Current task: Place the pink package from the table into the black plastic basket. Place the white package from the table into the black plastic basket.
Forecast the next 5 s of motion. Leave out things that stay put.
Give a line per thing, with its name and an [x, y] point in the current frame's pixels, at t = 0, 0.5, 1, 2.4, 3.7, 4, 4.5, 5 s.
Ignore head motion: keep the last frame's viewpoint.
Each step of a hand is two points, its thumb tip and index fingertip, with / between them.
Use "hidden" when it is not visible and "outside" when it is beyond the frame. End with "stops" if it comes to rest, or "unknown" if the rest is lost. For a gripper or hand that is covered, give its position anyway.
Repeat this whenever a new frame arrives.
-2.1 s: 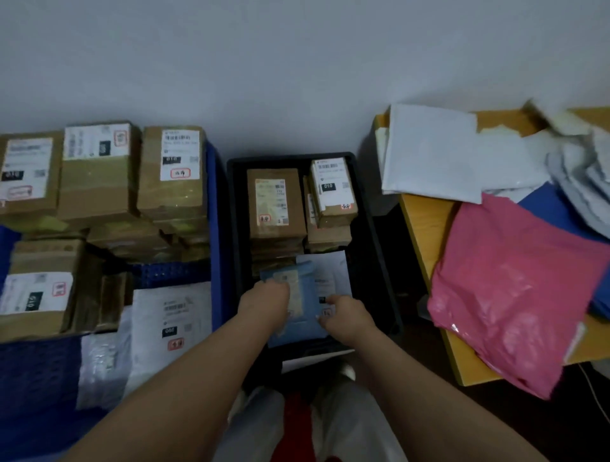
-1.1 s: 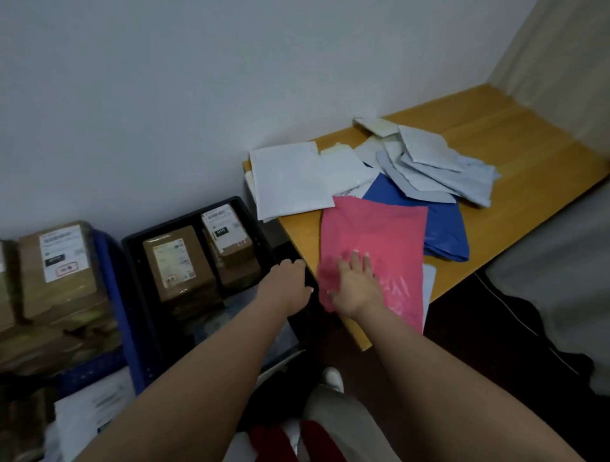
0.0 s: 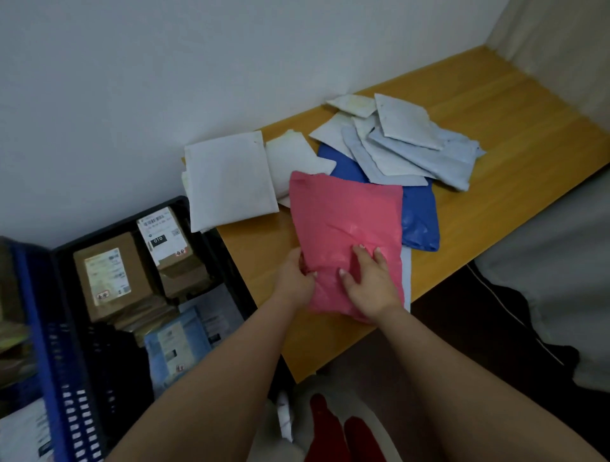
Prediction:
pink plastic package: [347, 240] [361, 149] [332, 175] [294, 144] [157, 350] [165, 363] [171, 351] [182, 347]
left hand: [316, 270]/[312, 251] [308, 201]/[337, 200] [242, 162]/[234, 147] [255, 170]/[228, 172] [114, 387]/[103, 368] [115, 400]/[108, 375] [155, 402]/[132, 358] [158, 336]/[151, 297]
right hand: [339, 268]/[356, 242] [343, 152]/[350, 167] [381, 187]/[371, 181] [331, 167]/[335, 168] [215, 321]/[217, 306] [207, 332]/[217, 321] [204, 357]/[218, 323] [199, 317]/[217, 293]

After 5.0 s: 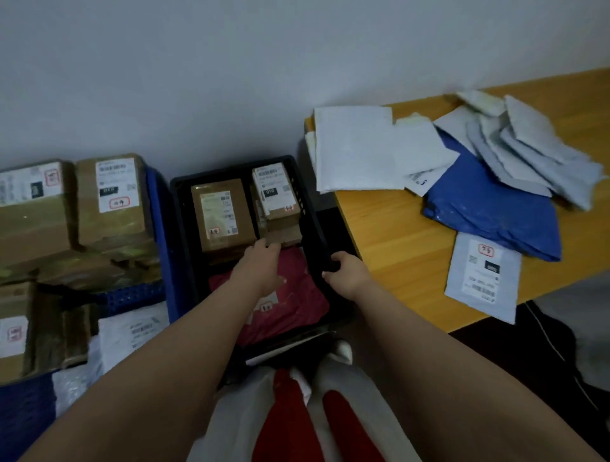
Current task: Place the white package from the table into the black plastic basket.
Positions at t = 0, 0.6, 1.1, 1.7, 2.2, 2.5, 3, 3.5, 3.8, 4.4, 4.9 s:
small grayish-white package: [484, 274] [484, 274] [489, 274] [440, 294] [343, 199] [309, 185] [318, 155] [305, 131] [287, 126] [267, 149] [265, 273]
left hand: [286, 278]/[278, 241] [407, 278]/[405, 240] [467, 293]/[464, 260] [447, 256]/[444, 219] [298, 199]/[305, 210] [270, 199]/[269, 193] [284, 182]/[268, 164] [280, 162]/[253, 136] [253, 159]/[233, 124] [240, 180]/[216, 155] [243, 307]/[238, 283]
right hand: [323, 270]/[334, 252] [435, 281]/[448, 265] [491, 291]/[520, 286] [471, 267]/[460, 272] [382, 215]/[399, 207] [343, 214]/[343, 207] [362, 184]/[365, 179] [360, 157]/[354, 153] [343, 147]/[338, 143] [317, 164]/[324, 144] [299, 274]/[292, 272]

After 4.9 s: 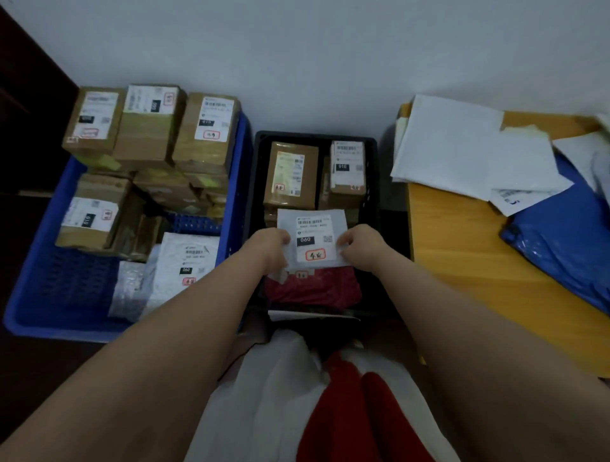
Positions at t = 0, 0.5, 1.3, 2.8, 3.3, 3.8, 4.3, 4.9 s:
small grayish-white package: [313, 239] [299, 268] [303, 280] stops
white padded envelope: [448, 146] [448, 146] [448, 146] [389, 100] [345, 132] [340, 124] [284, 186] [333, 99]
left hand: [283, 257]/[286, 236] [276, 289]/[272, 257] [429, 204]/[426, 171] [351, 107]/[345, 63] [281, 161]/[254, 133] [316, 145]/[261, 92] [278, 147]/[310, 134] [273, 138]/[252, 117]
right hand: [345, 246]/[338, 244] [326, 279]/[332, 276] [451, 222]/[467, 205] [412, 175]/[435, 164] [373, 158]/[408, 150] [372, 162]/[409, 122] [344, 178]/[396, 113] [378, 142]/[372, 136]

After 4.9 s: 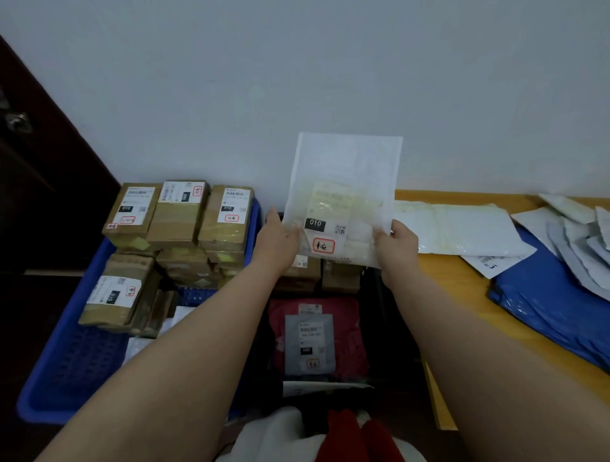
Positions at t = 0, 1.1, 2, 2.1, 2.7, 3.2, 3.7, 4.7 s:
white padded envelope: [341, 198] [316, 328] [314, 343] stops
long white taped package: [452, 229] [452, 229] [452, 229] [452, 229] [452, 229] [455, 223] [471, 204] [359, 204]
left hand: [294, 225]/[277, 209] [292, 340]/[286, 325] [344, 271]/[337, 256] [359, 268]/[355, 251] [434, 255]/[433, 226] [421, 252]/[422, 224] [411, 214]/[415, 205] [299, 208]/[315, 207]
right hand: [376, 225]/[371, 221] [342, 338]/[347, 336] [365, 285]/[374, 274] [382, 284]/[393, 270] [470, 263]/[480, 243] [480, 257]/[487, 234] [471, 249]/[494, 221] [383, 222]/[388, 223]

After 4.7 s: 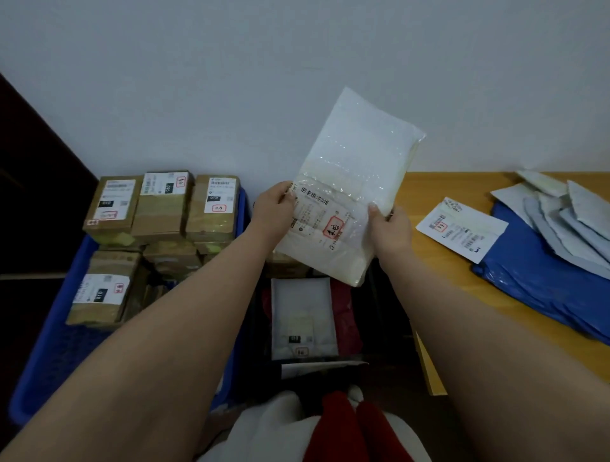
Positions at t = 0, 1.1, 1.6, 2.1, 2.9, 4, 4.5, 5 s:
long white taped package: [349, 186] [354, 190] [316, 288] [314, 316] [312, 327] stops
small white labeled envelope: [462, 230] [462, 230] [462, 230] [462, 230] [462, 230] [460, 228] [455, 226] [436, 239]
left hand: [289, 193]/[305, 191] [302, 212]/[295, 190] [271, 292]/[265, 268] [274, 320]/[268, 297] [323, 285]/[319, 256] [451, 257]/[445, 233] [449, 246]/[436, 225] [419, 213]/[418, 197]
right hand: [372, 203]/[377, 204] [372, 209]/[384, 222] [330, 303]/[336, 296] [322, 325]/[327, 324] [352, 286]/[353, 286] [487, 239]/[498, 224] [479, 230]/[497, 216] [457, 215]/[440, 209]

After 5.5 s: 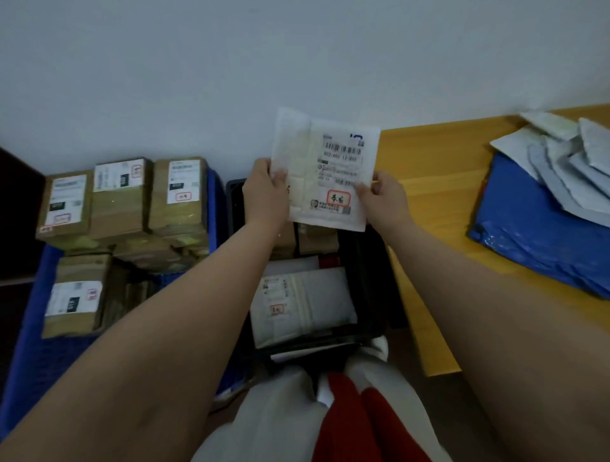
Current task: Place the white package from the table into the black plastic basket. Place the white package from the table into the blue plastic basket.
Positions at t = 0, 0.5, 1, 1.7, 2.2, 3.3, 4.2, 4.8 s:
small white labeled envelope: [324, 170] [277, 177] [285, 252] [292, 310] [278, 346] [278, 346] hidden hidden
left hand: [278, 167]/[279, 168] [246, 170]/[236, 161] [266, 254]/[256, 217] [269, 310]/[266, 285] [273, 220]/[265, 191] outside [608, 163]/[603, 121] [568, 156]/[564, 126]
right hand: [358, 182]/[361, 178] [335, 175]/[341, 170] [338, 250]/[338, 216] [334, 297]/[328, 273] [312, 217]/[310, 192] outside outside [574, 170]/outside

